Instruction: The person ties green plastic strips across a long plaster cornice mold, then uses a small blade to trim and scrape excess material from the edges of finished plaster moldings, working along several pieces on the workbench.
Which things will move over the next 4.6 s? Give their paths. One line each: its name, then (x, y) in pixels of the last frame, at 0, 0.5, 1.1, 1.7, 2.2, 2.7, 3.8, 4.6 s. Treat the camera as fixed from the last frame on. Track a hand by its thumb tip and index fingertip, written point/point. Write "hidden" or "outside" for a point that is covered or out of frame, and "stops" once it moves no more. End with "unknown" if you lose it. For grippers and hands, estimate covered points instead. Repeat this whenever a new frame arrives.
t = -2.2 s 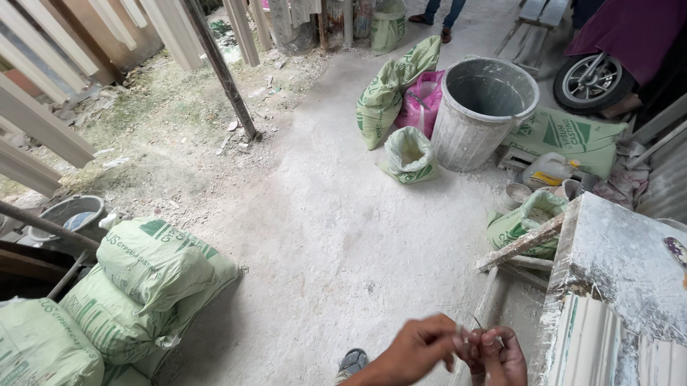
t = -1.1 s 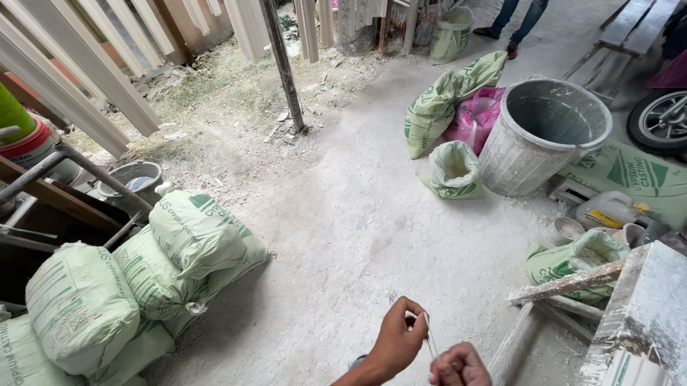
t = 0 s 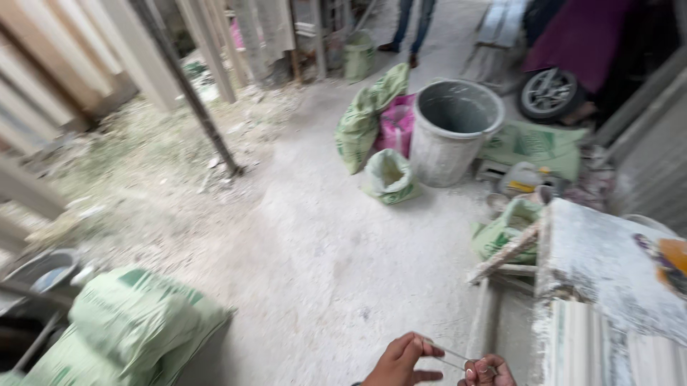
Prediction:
bundle of pale string loops: (453, 357) outside (458, 376) outside outside hidden outside outside
right hand: (466, 354)/(473, 353) (497, 368)/(502, 369) (488, 384)/(490, 384) outside outside outside outside outside

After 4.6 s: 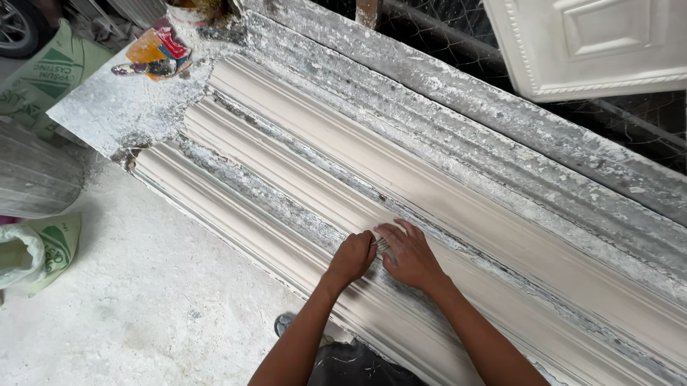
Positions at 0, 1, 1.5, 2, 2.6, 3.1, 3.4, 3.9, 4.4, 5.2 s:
bundle of pale string loops: (379, 242) (425, 237) outside outside hidden hidden hidden hidden hidden hidden
small scraper with purple handle: (146, 69) (146, 69) (146, 69) (146, 69) (146, 69) (146, 69) (146, 69) (146, 69) (146, 69) (151, 101)
left hand: (376, 247)/(371, 242) (421, 215)/(422, 202) (584, 190)/(580, 147) (509, 225)/(499, 193) (401, 249)/(389, 222) (288, 282)/(274, 264) (168, 280)/(157, 269) (112, 232)/(107, 227) (116, 156)/(113, 154) (153, 122)/(152, 106)
right hand: (385, 255)/(379, 229) (432, 244)/(429, 249) outside outside outside (315, 236)/(310, 236) (187, 262)/(192, 264) (157, 125)/(158, 119) (161, 85)/(175, 72) (161, 117)/(171, 114)

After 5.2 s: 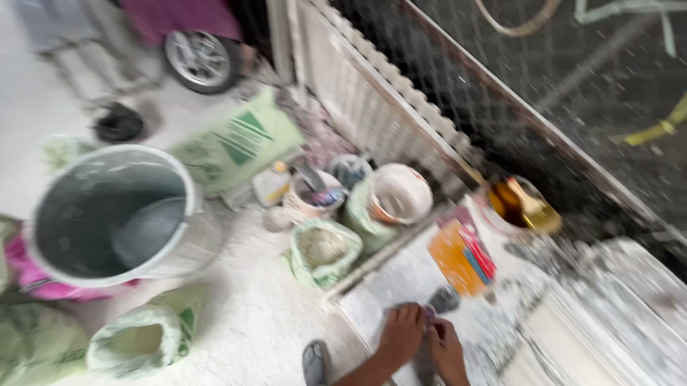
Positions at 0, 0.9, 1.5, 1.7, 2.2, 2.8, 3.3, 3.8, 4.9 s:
small scraper with purple handle: (435, 308) (378, 298) (382, 288) (395, 323) (436, 291) (446, 367) outside outside outside
left hand: (424, 328)/(425, 305) (378, 320)/(377, 291) (376, 278)/(383, 288) (389, 322)/(395, 342) (423, 306)/(423, 287) (427, 380)/(414, 362) outside outside outside
right hand: (428, 318)/(431, 309) (386, 313)/(383, 330) (403, 371)/(414, 345) outside outside outside outside outside outside

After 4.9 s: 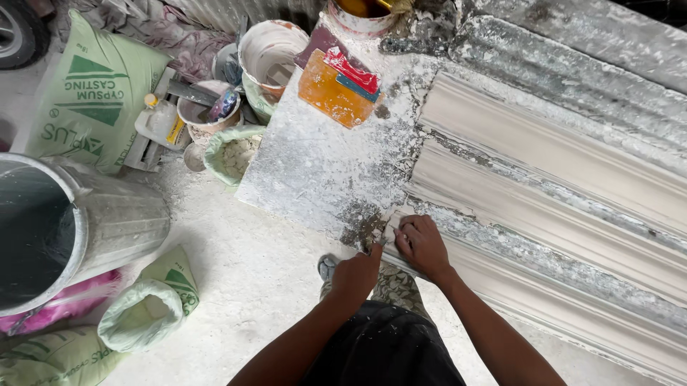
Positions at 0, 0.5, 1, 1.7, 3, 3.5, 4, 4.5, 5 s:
small scraper with purple handle: (378, 239) (376, 243) (381, 232) (381, 232) (450, 261) (418, 233) (425, 239) (428, 248) (407, 238)
left hand: (370, 263)/(371, 247) (373, 265)/(372, 256) (374, 258)/(372, 249) (376, 232)/(375, 225) (413, 265)/(420, 239) (399, 240)/(401, 229) (442, 259)/(435, 251) (403, 259)/(409, 242) (382, 228)/(403, 232)
right hand: (396, 233)/(403, 234) (400, 237)/(405, 240) (402, 237)/(407, 239) (401, 240)/(405, 242) (459, 280)/(458, 254) (430, 247)/(422, 227) (448, 279)/(442, 238) (491, 309)/(518, 282) (495, 312)/(559, 332)

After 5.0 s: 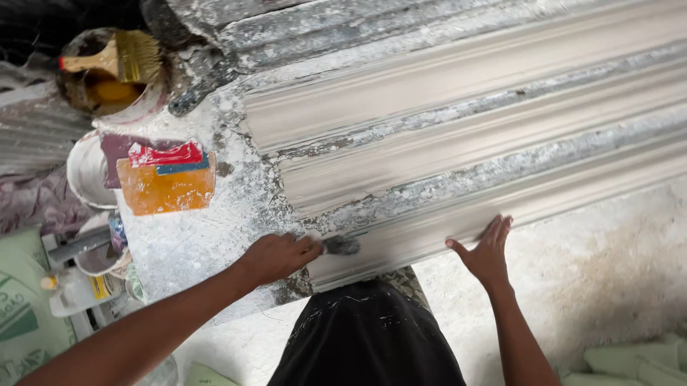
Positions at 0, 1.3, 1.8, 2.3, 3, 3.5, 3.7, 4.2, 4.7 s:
small scraper with purple handle: (328, 246) (584, 169) (603, 159) outside outside outside outside outside outside
left hand: (302, 254)/(322, 244) (563, 174)/(568, 169) (576, 164)/(585, 155) (684, 136)/(681, 133) outside outside outside outside outside
right hand: (445, 242)/(503, 216) (507, 229)/(530, 212) (568, 196)/(605, 183) (661, 195)/(658, 188) outside outside outside outside outside

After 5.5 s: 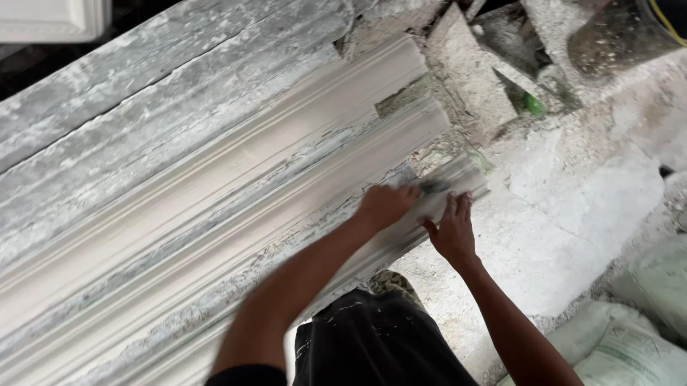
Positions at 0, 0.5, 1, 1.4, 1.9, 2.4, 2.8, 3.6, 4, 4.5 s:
small scraper with purple handle: (425, 188) (470, 164) (492, 186) (517, 202) (497, 212) (478, 186) (485, 180) (508, 149) (473, 149) (464, 140)
left hand: (402, 202)/(410, 186) (452, 175)/(451, 173) (476, 206)/(483, 192) (412, 186)/(405, 174) (411, 189)/(406, 175) (412, 189)/(406, 175) (414, 188)/(408, 174) (414, 184)/(408, 169) (377, 144)/(365, 131) (370, 137)/(352, 126)
right hand: (418, 218)/(454, 192) (424, 224)/(455, 198) (496, 204)/(478, 195) (537, 213)/(520, 206) (514, 220)/(504, 214) (490, 193)/(482, 187) (496, 187)/(489, 181) (513, 158)/(512, 153) (481, 156)/(472, 152) (472, 145)/(464, 140)

